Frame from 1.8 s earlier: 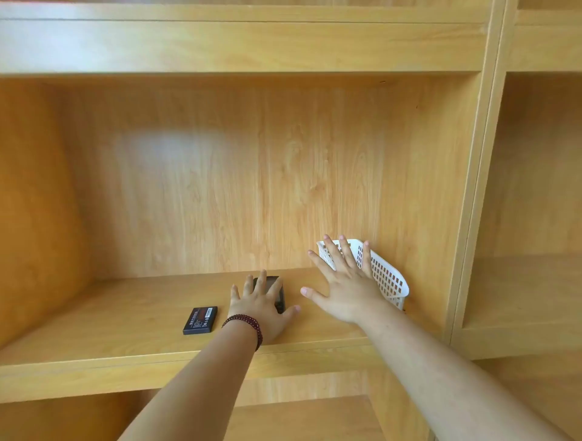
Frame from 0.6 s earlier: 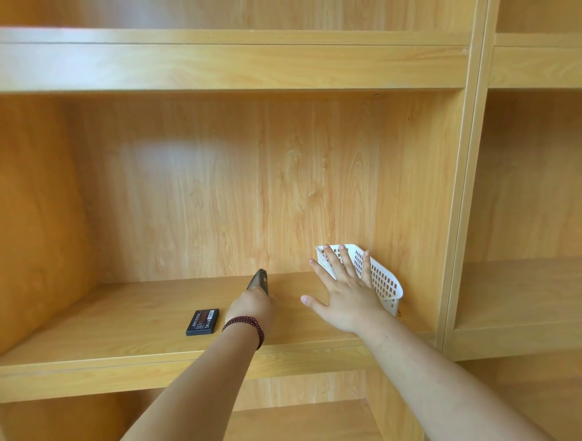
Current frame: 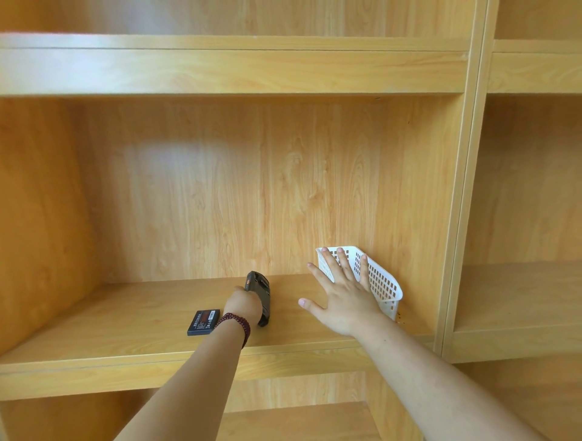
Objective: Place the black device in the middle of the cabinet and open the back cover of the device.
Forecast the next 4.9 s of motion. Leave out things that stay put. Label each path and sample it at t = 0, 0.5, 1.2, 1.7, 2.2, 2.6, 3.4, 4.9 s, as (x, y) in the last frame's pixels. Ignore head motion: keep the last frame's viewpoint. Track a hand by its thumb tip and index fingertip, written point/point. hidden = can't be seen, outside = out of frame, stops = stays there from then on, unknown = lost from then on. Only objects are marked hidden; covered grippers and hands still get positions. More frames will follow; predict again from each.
left hand: (249, 294)/(244, 296) (261, 308)/(248, 303) (266, 314)/(253, 304) (274, 311)/(248, 295) (242, 286)/(240, 276) (241, 292)/(242, 289) (249, 295)/(245, 292) (241, 286)/(245, 293)
right hand: (301, 296)/(310, 258) (303, 299)/(314, 261) (305, 301)/(313, 265) (289, 297)/(297, 262) (266, 303)/(276, 272) (257, 296)/(267, 283) (256, 299)/(264, 292) (269, 287)/(265, 293)

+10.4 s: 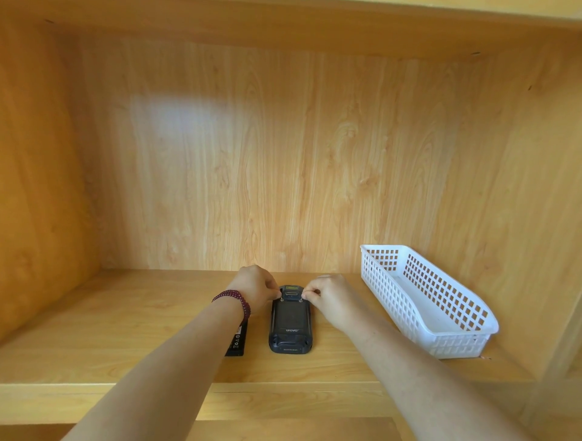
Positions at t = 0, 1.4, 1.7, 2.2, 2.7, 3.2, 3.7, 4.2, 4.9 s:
black back cover: (291, 318) (291, 318) (291, 318) (291, 318) (291, 317) (291, 318) (289, 311) (293, 306) (328, 292)
left hand: (277, 289)/(276, 289) (282, 293)/(271, 292) (282, 294)/(270, 293) (283, 292)/(273, 290) (267, 294)/(281, 290) (271, 289)/(280, 290) (271, 287)/(274, 297) (276, 283)/(276, 293) (278, 286)/(277, 290)
right hand: (304, 292)/(305, 299) (306, 301)/(311, 303) (307, 295)/(311, 298) (299, 295)/(302, 306) (282, 292)/(290, 306) (274, 303)/(294, 294) (281, 284)/(292, 288) (298, 285)/(292, 276) (337, 272)/(326, 266)

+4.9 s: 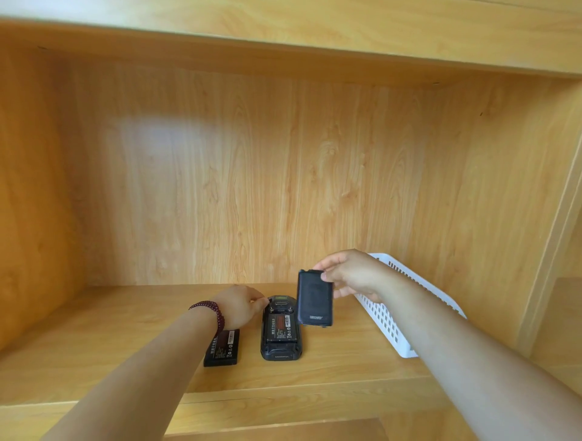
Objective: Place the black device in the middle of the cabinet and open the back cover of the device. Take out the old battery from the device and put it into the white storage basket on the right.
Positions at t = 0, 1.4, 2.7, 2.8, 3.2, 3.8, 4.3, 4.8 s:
black back cover: (316, 298) (330, 341) stops
left hand: (268, 295)/(267, 300) (264, 297)/(265, 298) (266, 297)/(259, 277) (264, 294)/(255, 268) (261, 289)/(254, 259) (263, 287)/(255, 264) (264, 284)/(258, 268) (265, 283)/(260, 268)
right hand: (324, 279)/(313, 274) (282, 320)/(284, 295) (273, 329)/(276, 316) (273, 329)/(277, 316) (275, 315)/(275, 319) (277, 298)/(278, 302) (282, 317)/(284, 307) (276, 333)/(287, 314)

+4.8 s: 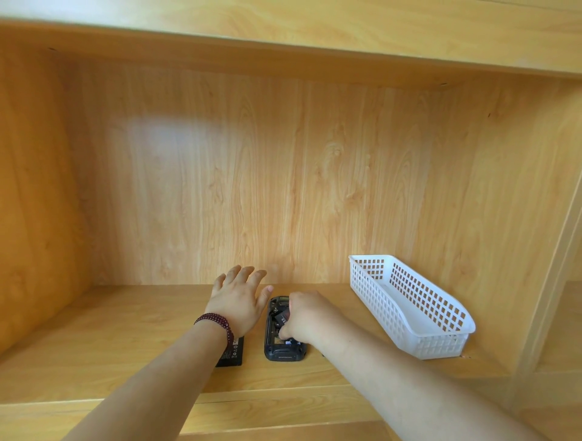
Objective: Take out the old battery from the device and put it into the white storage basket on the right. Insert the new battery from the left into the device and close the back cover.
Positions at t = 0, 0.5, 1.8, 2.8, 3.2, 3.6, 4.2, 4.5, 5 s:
black labeled battery: (287, 319) (304, 292) (410, 319) (409, 314) stops
black labeled battery: (232, 352) (232, 352) (232, 352) (232, 352) (232, 352) (229, 349) (240, 318) (261, 307) (279, 295)
left hand: (269, 284)/(264, 269) (272, 281)/(267, 267) (275, 283)/(266, 272) (253, 286)/(241, 275) (239, 306)/(219, 290) (252, 336)/(224, 325) (255, 305)/(235, 300) (273, 299)/(255, 288) (291, 289)/(270, 270)
right hand: (281, 335)/(292, 315) (298, 299)/(306, 282) (397, 307)/(400, 307) (311, 300)/(313, 280) (297, 311)/(299, 290) (311, 313)/(315, 292) (317, 311)/(321, 293) (320, 309)/(324, 294) (322, 310)/(325, 298)

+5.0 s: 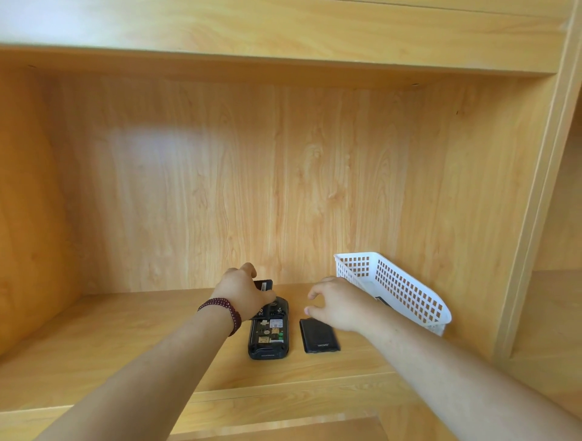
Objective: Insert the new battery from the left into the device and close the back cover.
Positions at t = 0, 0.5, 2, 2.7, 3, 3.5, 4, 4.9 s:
black back cover: (319, 335) (319, 335) (319, 335) (319, 335) (319, 335) (319, 335) (319, 335) (296, 300)
black labeled battery: (261, 295) (264, 324) (271, 328) stops
left hand: (273, 289)/(253, 272) (282, 313)/(261, 313) (264, 335)/(267, 319) (265, 336)/(268, 316) (265, 335)/(267, 315) (264, 333)/(264, 314) (266, 313)/(264, 303) (259, 306)/(262, 303)
right hand: (304, 308)/(308, 296) (303, 310)/(305, 297) (277, 335)/(275, 319) (276, 336)/(275, 318) (276, 336)/(275, 315) (272, 331)/(274, 315) (319, 342)/(311, 304) (296, 317)/(288, 285)

